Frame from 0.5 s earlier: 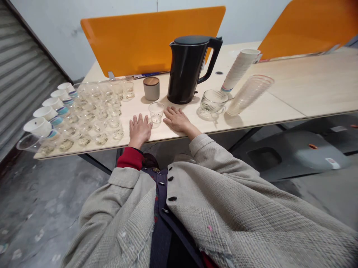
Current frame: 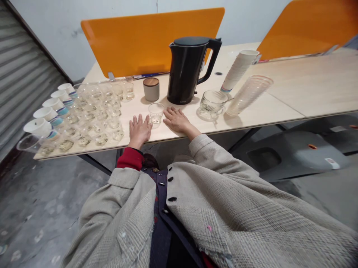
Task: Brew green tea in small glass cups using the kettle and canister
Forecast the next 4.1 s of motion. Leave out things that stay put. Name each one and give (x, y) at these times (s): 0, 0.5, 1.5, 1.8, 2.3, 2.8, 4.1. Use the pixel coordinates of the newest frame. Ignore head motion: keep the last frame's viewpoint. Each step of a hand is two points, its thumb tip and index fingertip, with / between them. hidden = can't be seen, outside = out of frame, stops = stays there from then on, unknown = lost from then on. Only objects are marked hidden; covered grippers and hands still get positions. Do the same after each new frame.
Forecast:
small metal spoon: hidden hidden hidden (224, 109) (231, 100) (225, 94) (160, 110)
right hand: (164, 120)/(163, 111) (163, 120)/(159, 115) (164, 121)/(162, 113) (164, 120)/(162, 112) (229, 94)/(240, 90) (246, 88)/(235, 93) (160, 99)/(163, 107)

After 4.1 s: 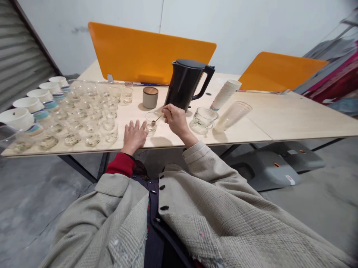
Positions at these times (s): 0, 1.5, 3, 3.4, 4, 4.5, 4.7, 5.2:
small metal spoon: (159, 118) (212, 115) hidden hidden hidden hidden hidden hidden
right hand: (161, 107)/(162, 115) (226, 111)/(220, 114) (161, 129)/(162, 121) (162, 129)/(163, 121) unknown

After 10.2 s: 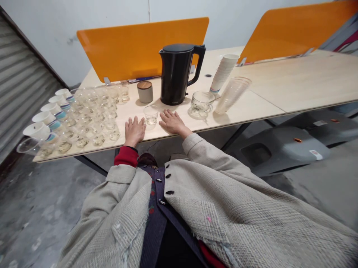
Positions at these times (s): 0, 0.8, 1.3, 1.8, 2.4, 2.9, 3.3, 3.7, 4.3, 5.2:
clear plastic cup: (151, 116) (151, 116) (151, 116) (151, 116) (151, 116) (151, 116) (151, 116) (151, 116) (143, 106) hidden

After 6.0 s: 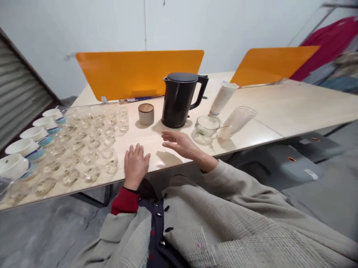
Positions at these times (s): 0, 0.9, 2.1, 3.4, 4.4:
clear plastic cup: hidden (240, 116) (153, 132) (151, 135) hidden
grey canister with wooden lid: (146, 114) (146, 114) (146, 114) (146, 114) (160, 147)
right hand: (160, 143)/(159, 133) (238, 113)/(239, 114) (152, 131)/(151, 135) (141, 116)/(146, 104) (156, 154)/(159, 131)

